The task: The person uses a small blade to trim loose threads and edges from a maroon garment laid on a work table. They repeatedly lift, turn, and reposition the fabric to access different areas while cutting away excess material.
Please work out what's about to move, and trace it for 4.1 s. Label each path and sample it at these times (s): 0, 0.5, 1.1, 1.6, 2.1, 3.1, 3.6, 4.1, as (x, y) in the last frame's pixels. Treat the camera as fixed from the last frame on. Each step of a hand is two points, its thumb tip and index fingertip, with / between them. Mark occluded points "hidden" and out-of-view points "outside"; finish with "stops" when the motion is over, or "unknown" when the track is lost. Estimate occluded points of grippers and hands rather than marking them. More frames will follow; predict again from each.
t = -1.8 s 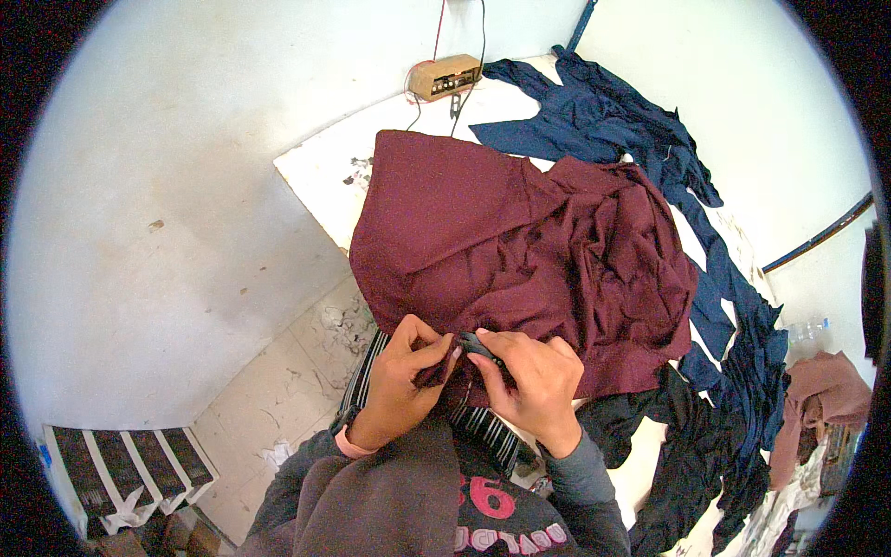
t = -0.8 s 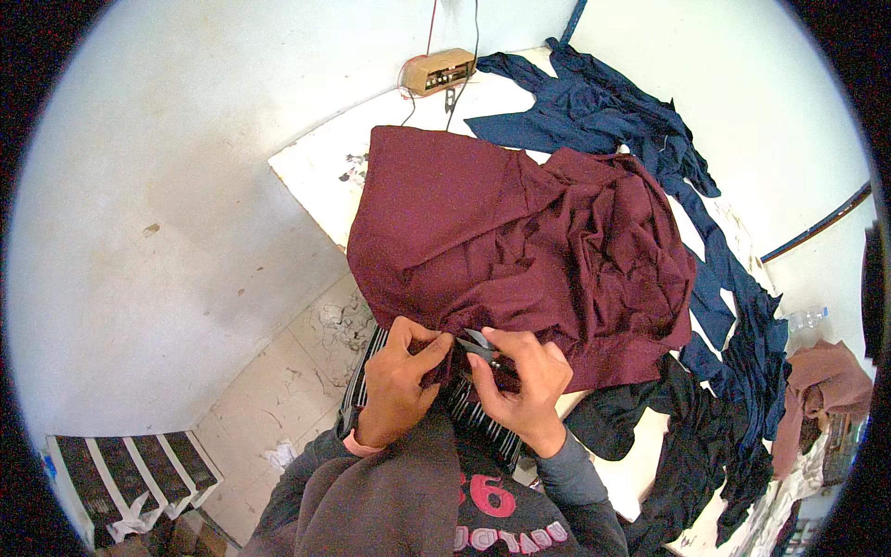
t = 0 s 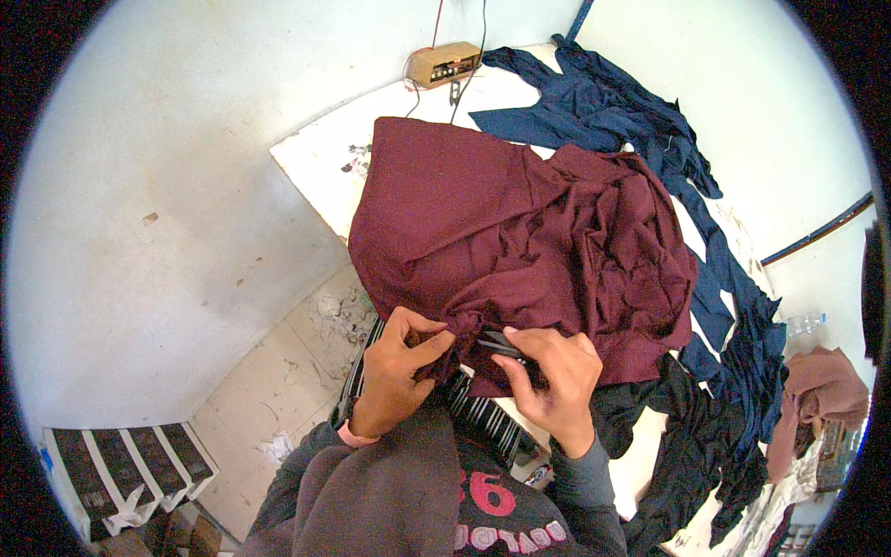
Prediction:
black thread snips: (504, 347) (500, 350) (517, 341) (506, 352) (509, 354) (522, 329) (475, 352) (539, 295)
left hand: (431, 364)/(452, 332) (436, 364)/(457, 334) (431, 354)/(451, 327) (434, 355)/(455, 334) (433, 361)/(458, 339) (420, 320)/(426, 308) (360, 299)/(383, 315) (283, 290)/(275, 282)
right hand: (498, 358)/(507, 333) (490, 357)/(495, 333) (498, 346)/(509, 331) (486, 352)/(499, 342) (487, 356)/(499, 347) (492, 330)/(504, 303) (443, 364)/(459, 359) (505, 294)/(514, 286)

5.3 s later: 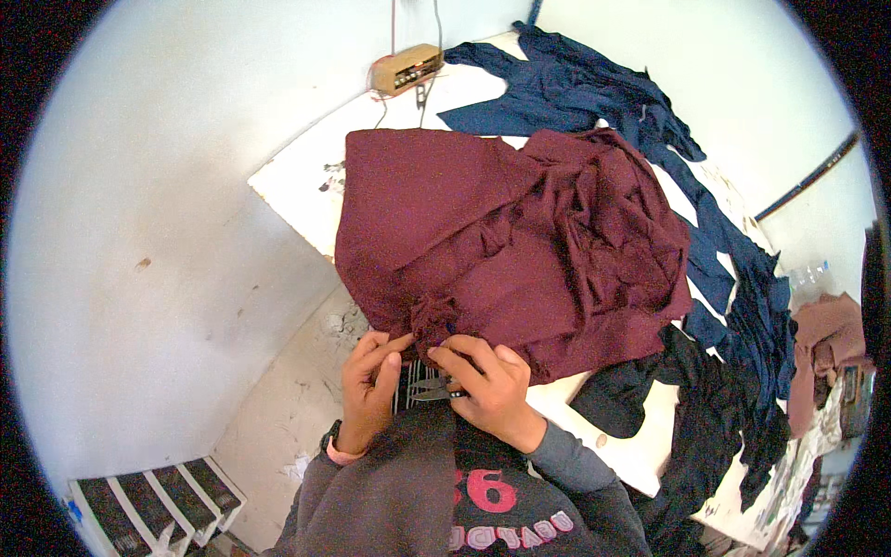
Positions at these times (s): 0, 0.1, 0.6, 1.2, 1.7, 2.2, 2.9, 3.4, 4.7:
maroon shirt: (515, 251) (517, 252) (524, 249) (537, 256) (516, 261) (516, 254) (529, 235) (535, 236) (508, 231)
black thread snips: (443, 390) (438, 394) (427, 395) (439, 358) (518, 145) (603, 282) (622, 265) (628, 287) (587, 348)
left hand: (400, 358)/(403, 333) (405, 359)/(405, 338) (407, 378)/(379, 363) (422, 350)/(431, 309) (425, 320)/(403, 267) (402, 329)/(398, 309) (399, 147)/(393, 156) (378, 186)/(366, 170) (338, 249)/(338, 251)
right hand: (447, 387)/(430, 351) (446, 388)/(429, 350) (437, 397)/(420, 355) (456, 353)/(439, 329) (548, 154)/(514, 129) (590, 290)/(583, 262) (600, 260)/(598, 256) (616, 283)/(622, 275) (573, 349)/(584, 327)

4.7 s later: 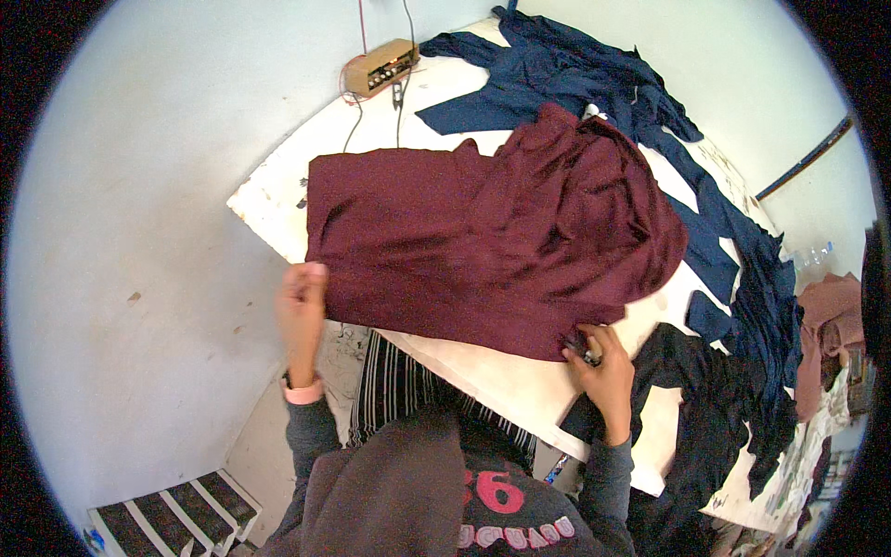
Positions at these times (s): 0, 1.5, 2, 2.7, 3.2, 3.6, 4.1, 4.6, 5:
maroon shirt: (494, 237) (507, 275) (489, 293) (483, 296) (480, 300) (479, 302) (479, 301) (480, 299) (482, 284)
black thread snips: (585, 352) (633, 379) (640, 393) (638, 396) (634, 397) (633, 398) (632, 397) (643, 385) (610, 390)
left hand: (318, 270)/(319, 271) (387, 292)/(347, 250) (340, 308)/(326, 292) (320, 304)/(286, 272) (322, 321)/(285, 291) (329, 299)/(315, 287) (256, 261)/(261, 256) (327, 304)/(314, 274) (275, 205)/(266, 194)
right hand: (570, 354)/(580, 331) (607, 389)/(623, 345) (615, 400)/(622, 364) (614, 401)/(618, 372) (612, 399)/(613, 377) (612, 399)/(614, 377) (610, 397)/(613, 376) (628, 382)/(628, 357) (608, 399)/(605, 359)

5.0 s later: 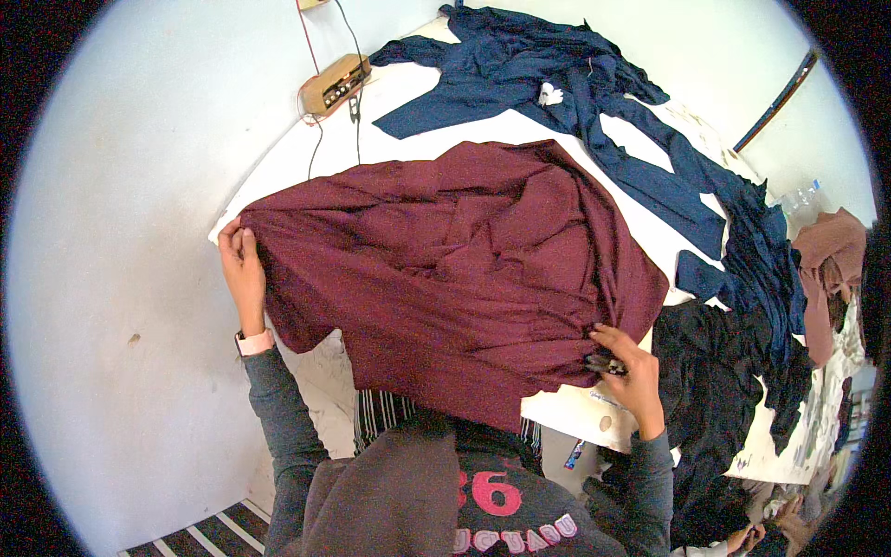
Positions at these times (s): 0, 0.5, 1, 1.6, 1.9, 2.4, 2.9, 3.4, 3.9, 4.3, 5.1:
maroon shirt: (459, 276) (458, 270) (453, 273) (450, 274) (449, 269) (444, 272) (465, 220) (439, 257) (435, 264) (425, 262) (435, 261)
black thread snips: (607, 365) (542, 337) (539, 339) (460, 286) (435, 280) (617, 284) (695, 232) (657, 323) (592, 284) (537, 310) (530, 330)
left hand: (253, 230)/(245, 221) (438, 273)/(423, 263) (391, 250)/(391, 250) (417, 265)/(409, 269) (418, 261)/(409, 262) (285, 277)/(269, 270) (222, 183)/(236, 188) (218, 233)/(219, 227) (286, 322)/(291, 333) (363, 320)/(348, 296) (358, 261)/(363, 223)
right hand: (607, 374)/(596, 334) (538, 343)/(526, 325) (523, 345)/(519, 327) (446, 293)/(469, 284) (428, 287)/(448, 281) (583, 293)/(595, 267) (675, 210)/(678, 217) (640, 326)/(640, 311) (566, 287)/(566, 273) (542, 316)/(532, 292) (512, 315)/(514, 292)

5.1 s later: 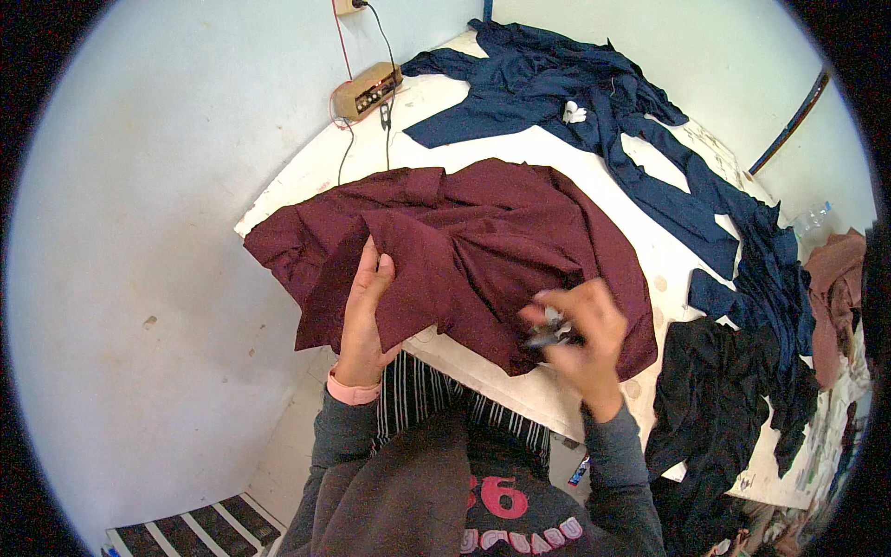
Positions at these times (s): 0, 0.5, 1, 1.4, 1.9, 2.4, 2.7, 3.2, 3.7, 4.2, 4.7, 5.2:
maroon shirt: (459, 265) (464, 256) (463, 261) (463, 257) (464, 258) (467, 259) (465, 257) (467, 257) (467, 258) (467, 262) (477, 246) (466, 248)
black thread snips: (548, 334) (537, 321) (535, 329) (547, 393) (518, 364) (553, 362) (537, 376) (521, 325) (530, 320) (551, 316) (713, 227) (689, 255)
left hand: (386, 259)/(391, 224) (412, 288)/(378, 250) (435, 287)/(456, 293) (440, 288)/(462, 284) (453, 298)/(475, 298) (473, 294)/(483, 299) (463, 286)/(476, 284) (461, 290)/(475, 286) (461, 292)/(476, 286) (472, 327)/(471, 296) (310, 303)/(308, 283) (285, 223)/(300, 220)
right hand: (531, 319)/(535, 297) (485, 314)/(488, 313) (518, 310)/(521, 306) (497, 397)/(509, 370) (517, 338)/(507, 318) (520, 355)/(518, 339) (494, 383)/(501, 346) (519, 336)/(523, 310) (523, 327)/(530, 308) (541, 311)/(539, 295) (687, 195)/(687, 205) (664, 233)/(668, 251)

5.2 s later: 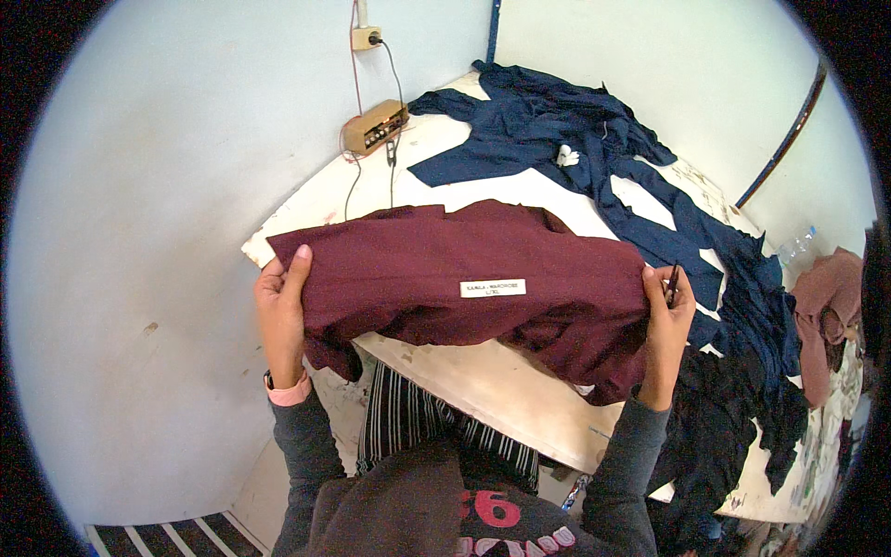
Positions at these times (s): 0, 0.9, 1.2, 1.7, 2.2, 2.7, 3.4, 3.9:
maroon shirt: (466, 281) (458, 298) (465, 299) stops
black thread snips: (671, 287) (646, 294) (621, 316) (553, 359) (524, 369) (520, 367) (535, 343) (597, 329)
left hand: (303, 247)/(316, 246) (462, 333)/(460, 312) (457, 336)/(465, 328) (481, 356)/(467, 353) (482, 367)/(475, 352) (488, 385)/(472, 359) (463, 365)/(441, 360) (460, 366)/(440, 361)
right hand: (648, 268)/(651, 284) (626, 283)/(629, 268) (593, 304)/(596, 296) (534, 356)/(556, 349) (502, 364)/(522, 358) (509, 370)/(515, 352) (509, 353)/(520, 323) (566, 331)/(560, 342)

